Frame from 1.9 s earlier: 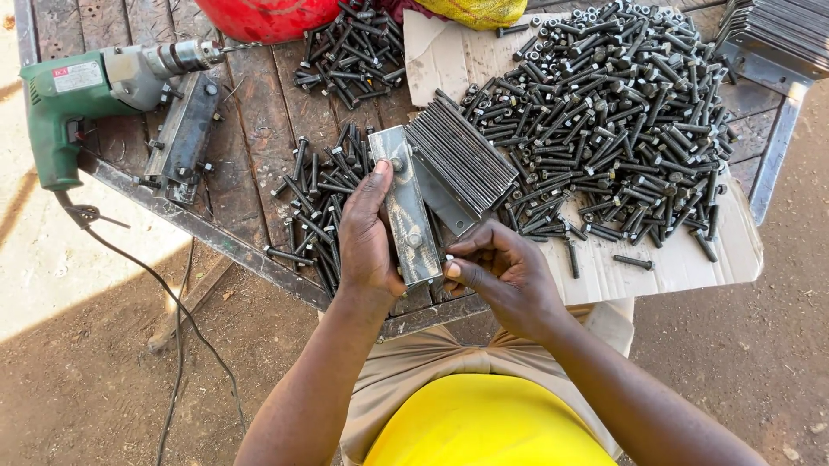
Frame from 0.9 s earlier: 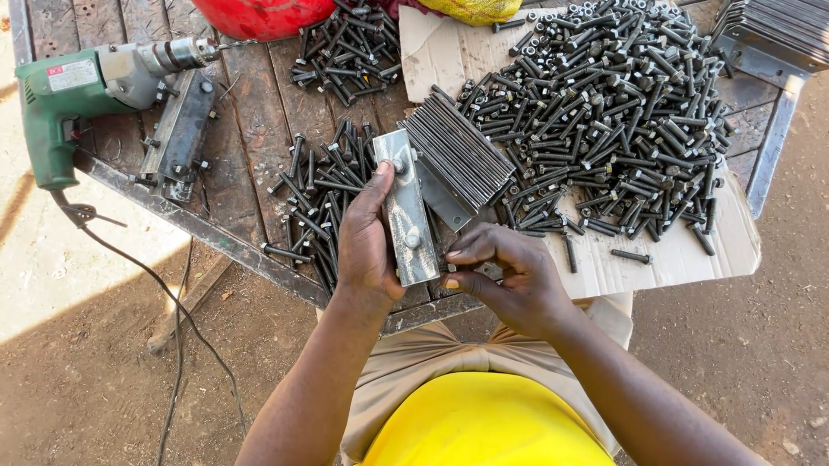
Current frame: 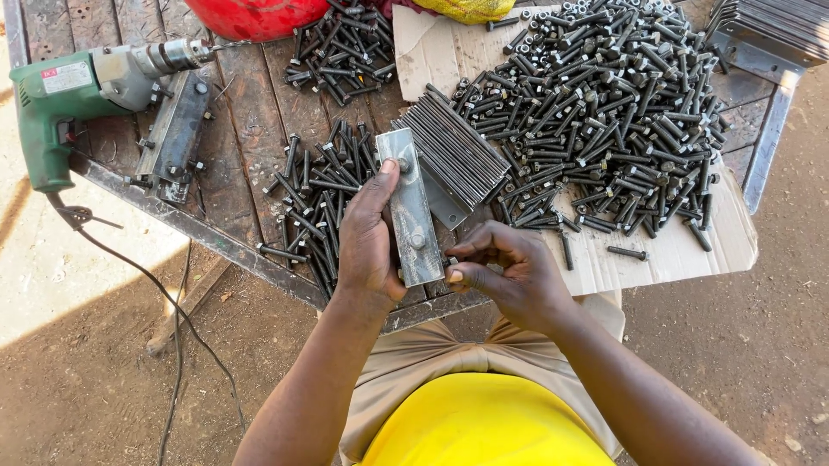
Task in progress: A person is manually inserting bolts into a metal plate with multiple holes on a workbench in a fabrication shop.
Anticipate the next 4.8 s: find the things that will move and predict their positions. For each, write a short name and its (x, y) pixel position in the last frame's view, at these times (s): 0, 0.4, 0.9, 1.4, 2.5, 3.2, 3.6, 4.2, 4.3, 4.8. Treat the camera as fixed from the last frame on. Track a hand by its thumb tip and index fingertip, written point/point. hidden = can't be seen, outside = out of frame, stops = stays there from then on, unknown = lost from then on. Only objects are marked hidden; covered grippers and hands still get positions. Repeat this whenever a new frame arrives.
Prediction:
steel angle bracket with bolts: (411, 207) (419, 205) (410, 194) (410, 185) (382, 177) (361, 175) (247, 119) (204, 103) (205, 107) (211, 128)
steel angle bracket with holes: (447, 205) (447, 205) (447, 205) (447, 205) (447, 205) (447, 205) (447, 205) (447, 205) (447, 205) (408, 163)
left hand: (398, 168)/(412, 173) (404, 160)/(411, 167) (389, 168)/(399, 167) (398, 144)/(396, 140) (368, 146)/(380, 141) (372, 173)/(358, 142) (253, 156)/(234, 134) (207, 121)/(188, 101) (242, 118)/(225, 107) (440, 173)/(425, 185)
right hand: (455, 267)/(459, 257) (467, 242)/(462, 276) (476, 236)/(463, 237) (451, 255)/(456, 248) (443, 242)/(440, 233) (397, 189)/(392, 177) (313, 215)/(307, 181) (404, 201)/(405, 193) (429, 184)/(433, 176) (446, 199)/(447, 189)

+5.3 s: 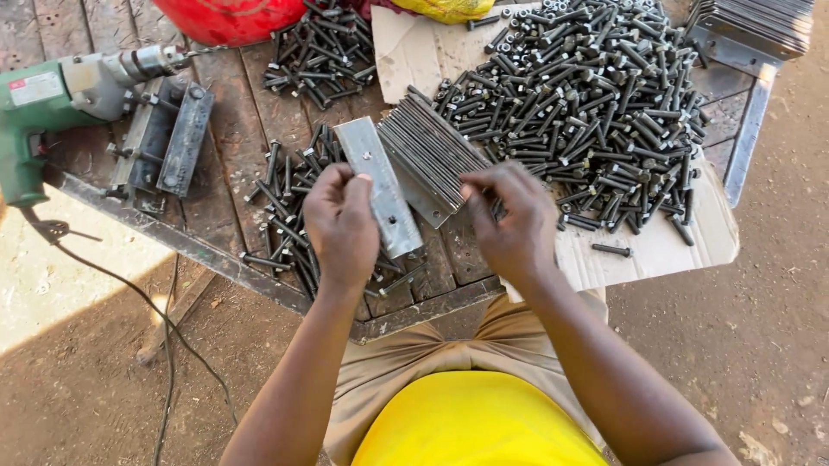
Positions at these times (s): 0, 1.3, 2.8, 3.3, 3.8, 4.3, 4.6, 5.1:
steel angle bracket with holes: (378, 186) (410, 195) (409, 216) (374, 182) (353, 183) (362, 205) (351, 198) (360, 196)
dark hex bolt: hidden hidden (416, 151) (365, 129) (363, 141) (361, 154) (354, 151) (362, 148)
dark hex bolt: hidden hidden (479, 156) (421, 228) (417, 247) (413, 264) (406, 258) (409, 257)
left hand: (361, 184)/(374, 187) (390, 194)/(394, 181) (394, 202)/(403, 191) (359, 186)/(363, 179) (391, 170)/(350, 149) (368, 176)/(313, 135) (362, 172)/(311, 131) (366, 171)/(323, 127)
right hand: (466, 188)/(460, 182) (478, 101)/(481, 102) (451, 164)/(451, 144) (424, 240)/(426, 221) (420, 256)/(419, 237) (435, 94)/(432, 70) (440, 96)/(437, 88) (459, 55)/(452, 46)

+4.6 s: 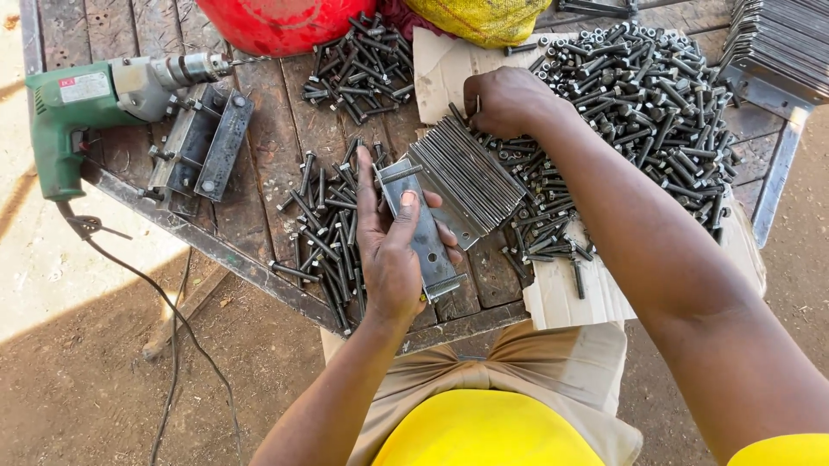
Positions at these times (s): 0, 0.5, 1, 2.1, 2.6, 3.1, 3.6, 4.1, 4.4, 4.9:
steel angle bracket with holes: (418, 229) (425, 228) (434, 227) (463, 242) (468, 241) (436, 223) (432, 227) (464, 245) stops
dark hex bolt: (402, 173) (409, 171) (435, 180) (476, 207) (482, 207) (442, 181) (437, 182) (476, 212) stops
small hex nut: hidden (497, 81) (482, 170) (494, 204) hidden hidden hidden (507, 211) (496, 214) (497, 217)
left hand: (410, 195)/(359, 150) (414, 194)/(371, 147) (438, 209)/(396, 147) (459, 234)/(449, 171) (464, 234)/(456, 164) (436, 210)/(408, 143) (435, 212)/(407, 146) (462, 237)/(444, 168) (456, 238)/(444, 173) (454, 240)/(445, 171)
right hand: (477, 119)/(475, 111) (503, 82)/(497, 73) (490, 178)/(485, 167) (496, 196)/(486, 220) (522, 211)/(506, 209) (480, 269)/(479, 263) (457, 297)/(458, 286) (508, 225)/(509, 199) (496, 225)/(499, 203) (499, 222)/(500, 205)

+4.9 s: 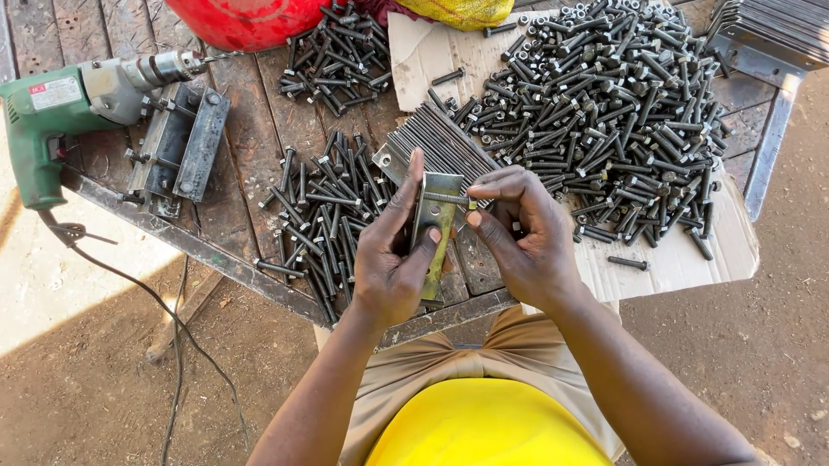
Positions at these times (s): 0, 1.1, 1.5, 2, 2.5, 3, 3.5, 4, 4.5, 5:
steel angle bracket with holes: (435, 233) (440, 233) (447, 234) (451, 235) (451, 234) (426, 227) (411, 215) (398, 201) (399, 199) (406, 203)
dark hex bolt: (446, 198) (449, 194) (457, 196) (460, 199) (459, 198) (423, 171) (399, 157) (377, 150) (380, 150) (389, 154)
small hex nut: (473, 203) (478, 198) (484, 200) (486, 207) (480, 203) (440, 170) (415, 153) (395, 142) (401, 143) (410, 147)
small hex nut: hidden hidden hidden hidden hidden hidden hidden (468, 244) (453, 255) (454, 262)
left hand: (430, 228)/(415, 158) (436, 225)/(417, 150) (443, 228)/(430, 155) (445, 234)/(439, 158) (440, 235)/(437, 158) (429, 208)/(386, 150) (403, 184)/(373, 140) (390, 178)/(346, 134) (395, 175)/(345, 130) (403, 180)/(353, 129)
right hand: (475, 208)/(475, 190) (485, 207)/(484, 191) (490, 202)/(478, 209) (489, 221)/(482, 213) (490, 220)/(493, 216) (496, 223)/(487, 193) (493, 231)/(481, 210) (473, 252)/(460, 234) (458, 264)/(459, 253) (455, 263)/(452, 263)

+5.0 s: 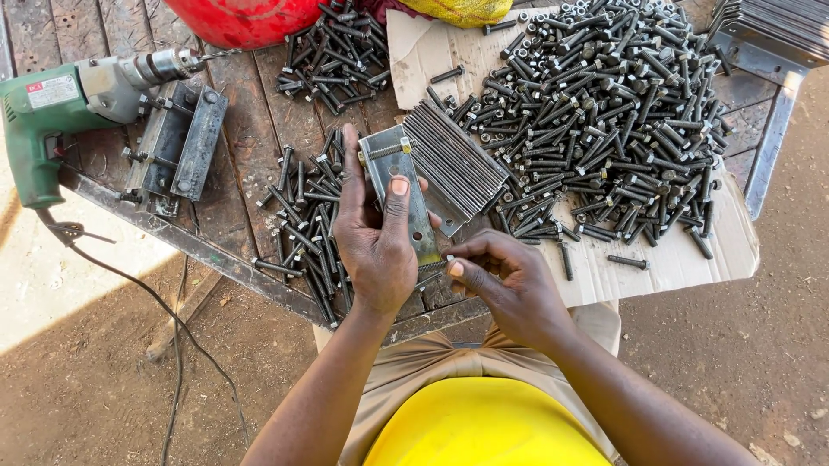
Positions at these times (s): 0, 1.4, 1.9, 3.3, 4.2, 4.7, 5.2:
steel angle bracket with holes: (402, 201) (417, 189) (413, 186) (404, 226) (403, 254) (363, 249) (376, 243)
dark hex bolt: (385, 151) (411, 150) (407, 144) hidden hidden hidden hidden
dark hex bolt: hidden hidden hidden (428, 195) (393, 230) (341, 220) (359, 218)
small hex nut: (405, 145) (435, 148) (432, 141) hidden hidden hidden hidden
left hand: (399, 178)/(348, 127) (414, 180)/(378, 114) (412, 180)/(373, 115) (414, 216)/(393, 195) (408, 229)/(385, 219) (351, 237)/(328, 236) (368, 234)/(344, 234)
right hand: (452, 261)/(449, 262) (461, 274)/(471, 275) (462, 279)/(464, 281) (435, 201)/(428, 190) (416, 240)/(406, 230) (430, 291)/(441, 278) (459, 318)/(462, 304)

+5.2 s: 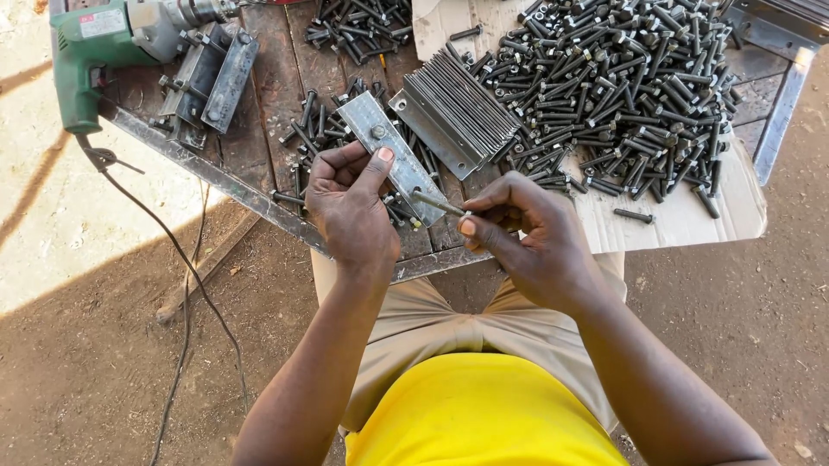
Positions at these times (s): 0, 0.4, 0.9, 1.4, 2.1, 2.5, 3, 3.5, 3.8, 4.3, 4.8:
steel angle bracket with holes: (392, 159) (415, 162) (432, 174) (430, 151) (428, 156) (434, 154) (429, 154) (433, 156) (433, 158) (428, 159) (436, 160)
dark hex bolt: hidden hidden (450, 120) (439, 98) (415, 99) (423, 102) (420, 101) (446, 121) (438, 110) (425, 104) (442, 112)
dark hex bolt: hidden hidden (455, 226) (450, 206) (455, 207) (450, 213) (446, 212) (431, 214) (438, 217) stops
dark hex bolt: (378, 132) (411, 141) (419, 147) (411, 123) (444, 112) (458, 110) (453, 109) (468, 122) (468, 118) (458, 121) (471, 123)
dark hex bolt: (439, 205) (442, 216) (421, 210) (441, 193) (466, 171) (469, 172) (465, 170) (463, 176) (462, 180) stops
small hex nut: hidden hidden hidden hidden hidden (477, 103) (472, 89) (475, 120) (483, 125) (477, 118) (485, 124)
left hand: (386, 149)/(363, 148) (414, 154)/(393, 151) (421, 158)/(412, 142) (409, 138)/(402, 121) (389, 120)/(397, 118) (394, 113)/(412, 112) (390, 113)/(403, 114) (402, 114)/(406, 115) (405, 112)/(416, 114) (397, 113)/(411, 111) (410, 113)/(419, 116)
right hand: (469, 220)/(473, 208) (449, 229)/(459, 215) (490, 158)/(494, 150) (468, 48)/(462, 47) (492, 0)/outside (486, 88)/(477, 83) (472, 94)/(478, 88) (478, 111)/(477, 118) (495, 113)/(494, 112) (480, 128)/(474, 109) (490, 112)/(477, 136)

